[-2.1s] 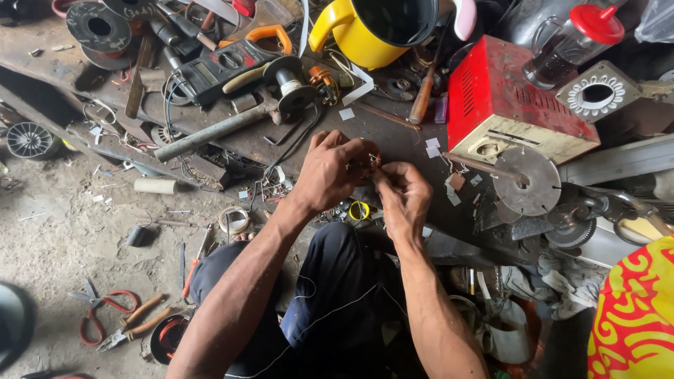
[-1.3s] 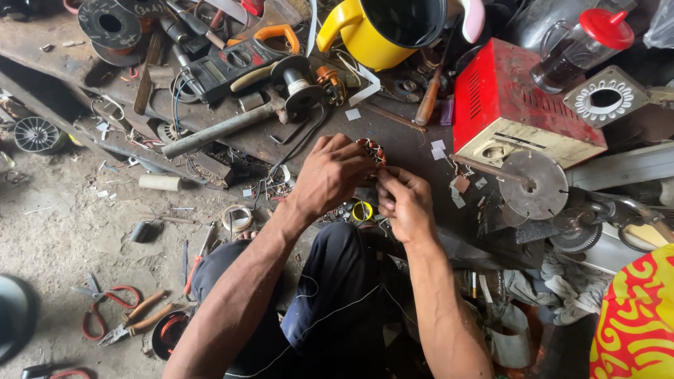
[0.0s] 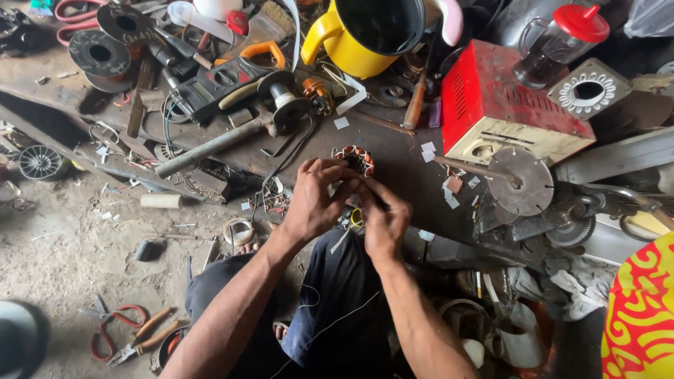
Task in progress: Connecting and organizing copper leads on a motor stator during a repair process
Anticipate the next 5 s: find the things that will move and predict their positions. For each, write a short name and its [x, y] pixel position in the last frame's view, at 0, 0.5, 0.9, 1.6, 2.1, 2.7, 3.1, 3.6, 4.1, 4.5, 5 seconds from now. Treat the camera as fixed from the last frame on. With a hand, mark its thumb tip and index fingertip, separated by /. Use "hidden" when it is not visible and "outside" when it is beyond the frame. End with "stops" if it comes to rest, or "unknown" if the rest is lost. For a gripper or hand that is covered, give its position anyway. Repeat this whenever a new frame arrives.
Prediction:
small dark lighter: hidden hidden hidden hidden hidden hidden hidden hidden [393, 121] [394, 199] [375, 202]
white insulating sleeve: [342, 238] [343, 239] [359, 239] [359, 247] [358, 234] [357, 217] hidden hidden hidden [354, 197] [349, 195]
left hand: [356, 185]/[358, 181] [360, 187]/[366, 181] [363, 180]/[362, 179] [363, 188]/[364, 184] [361, 182]/[362, 175] [360, 190]/[362, 192] [359, 197]/[361, 202] [355, 199]/[358, 201] [363, 208]/[367, 208] [352, 206]/[356, 212] [349, 201]/[351, 214]
right hand: [358, 185]/[359, 181] [365, 190]/[362, 187] [365, 189]/[366, 185] [372, 188]/[368, 192] [367, 203]/[355, 193] [358, 231]/[357, 225] [402, 140]/[401, 132] [358, 103]/[366, 97] [398, 133]/[393, 117] [404, 175]/[387, 195] [365, 201]/[377, 194]

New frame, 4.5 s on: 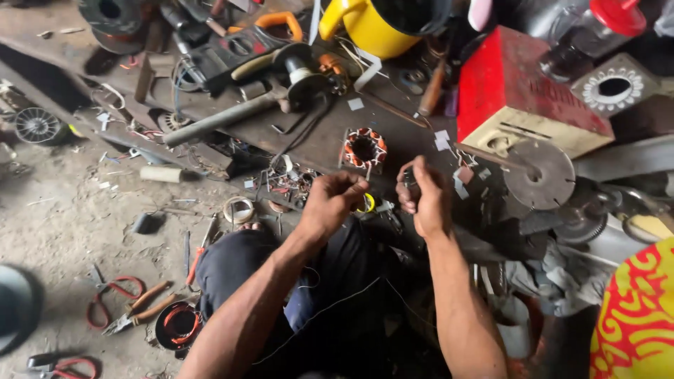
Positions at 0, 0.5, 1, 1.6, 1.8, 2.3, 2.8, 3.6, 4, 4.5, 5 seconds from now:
copper-wound motor stator: [363, 149] [363, 149] [363, 149] [363, 149] [363, 149] [363, 149] [363, 149] [346, 149] [364, 139] [354, 152] [355, 152]
small dark lighter: [409, 181] [388, 182] [384, 183] [385, 184] [384, 184] [382, 197] [414, 186] hidden hidden hidden hidden
white insulating sleeve: [368, 177] [364, 174] [365, 175] [365, 174] [365, 172] [342, 145] [363, 53] [338, 106] stops
left hand: [366, 185]/[369, 192] [364, 180]/[365, 193] [367, 183]/[368, 192] [363, 184]/[365, 193] [365, 183]/[365, 193] [344, 167]/[347, 177] [359, 66]/[361, 80] [302, 103]/[304, 93] [365, 197]/[341, 100] [343, 186]/[332, 105] [331, 180]/[339, 122]
right hand: [421, 157]/[401, 177] [379, 181]/[391, 175] [365, 180]/[385, 180] [369, 178]/[388, 178] [368, 179]/[387, 180] [362, 187]/[363, 165] [397, 176]/[410, 158] [339, 175]/[334, 111] [373, 169]/[397, 96] [361, 179]/[382, 105] [345, 174]/[348, 165]

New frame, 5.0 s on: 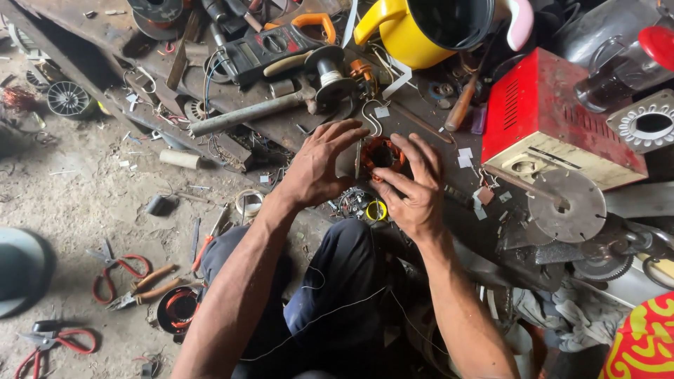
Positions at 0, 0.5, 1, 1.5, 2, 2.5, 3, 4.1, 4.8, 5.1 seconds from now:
left hand: [355, 185]/[370, 128] [377, 189]/[388, 155] [395, 186]/[398, 177] [396, 188]/[396, 180] [396, 199]/[398, 201] [428, 280]/[410, 247] [352, 195]/[370, 129] [322, 166]/[320, 151] [330, 164]/[331, 155] [372, 186]/[373, 166]
right hand: [370, 180]/[373, 172] [379, 182]/[384, 172] [397, 192]/[403, 181] [438, 224]/[442, 210] [483, 250]/[483, 221] [403, 185]/[400, 184] [453, 247]/[424, 259] [368, 170]/[380, 171] [385, 168]/[390, 162] [416, 181]/[421, 172]

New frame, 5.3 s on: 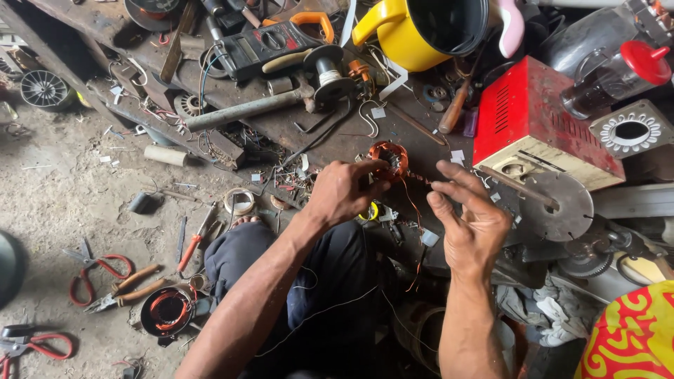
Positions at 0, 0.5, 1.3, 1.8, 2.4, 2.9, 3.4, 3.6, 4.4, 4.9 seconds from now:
white insulating sleeve: [368, 116] [368, 116] [368, 116] [368, 116] hidden hidden [392, 230] [391, 225] [391, 200] [393, 201]
left hand: [385, 186]/[387, 169] [385, 183]/[387, 174] [379, 181]/[375, 180] [348, 207]/[332, 188] [328, 232]/[324, 255] [256, 275]/[263, 275] [357, 199]/[361, 150] [357, 205]/[361, 156] [276, 136]/[266, 121] [284, 139]/[286, 133]
right hand: [427, 193]/[433, 186] [378, 191]/[395, 169] [466, 248]/[479, 234] [380, 191]/[394, 167] [350, 122]/[344, 121] [356, 128]/[354, 129] [392, 232]/[390, 229] [395, 217]/[393, 220] [392, 200]/[388, 203] [395, 199]/[393, 202]

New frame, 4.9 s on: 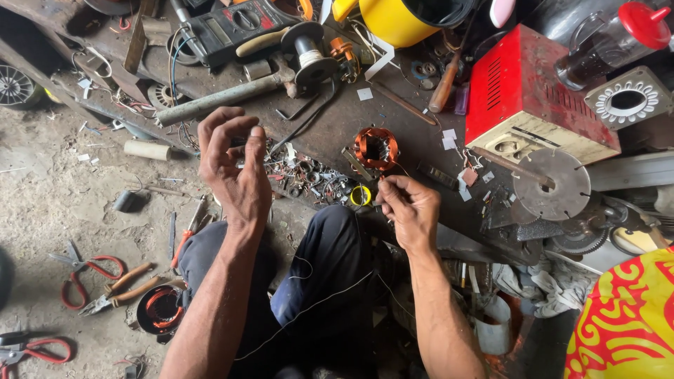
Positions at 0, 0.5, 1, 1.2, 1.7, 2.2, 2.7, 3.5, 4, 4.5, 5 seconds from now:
white insulating sleeve: [381, 182] [409, 265] [451, 260] [398, 247] [372, 230] [373, 223] [372, 225] [367, 221] [379, 235] [369, 171] [356, 90]
left hand: [254, 124]/[256, 117] [334, 166]/[354, 103] [384, 173]/[366, 97] [321, 170]/[324, 127] [296, 150]/[296, 140] [297, 152]/[298, 141] [298, 151]/[300, 142] [323, 164]/[327, 149] [385, 177]/[388, 170] [370, 187]/[374, 178] [324, 196]/[332, 188]
right hand: [383, 181]/[380, 183] [460, 239]/[448, 238] [485, 266]/[490, 238] [396, 206]/[394, 206] [373, 185]/[371, 189] [378, 180]/[377, 184] [378, 183]/[377, 185] [386, 177]/[382, 179] [424, 188]/[413, 191] outside [422, 135]/[408, 116]

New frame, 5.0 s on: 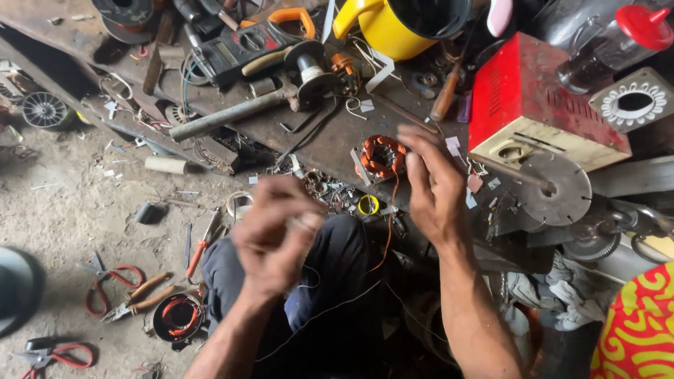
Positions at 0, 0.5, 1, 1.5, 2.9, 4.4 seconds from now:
left hand: [316, 212]/[324, 204] [363, 193]/[374, 170] [373, 187]/[376, 178] [372, 183]/[372, 181] [371, 183]/[364, 180] [350, 180]/[365, 167]
right hand: [415, 150]/[400, 131] [392, 180]/[386, 157] [367, 186]/[381, 173] [362, 184]/[382, 176] [360, 186]/[377, 175] [364, 178]/[378, 167]

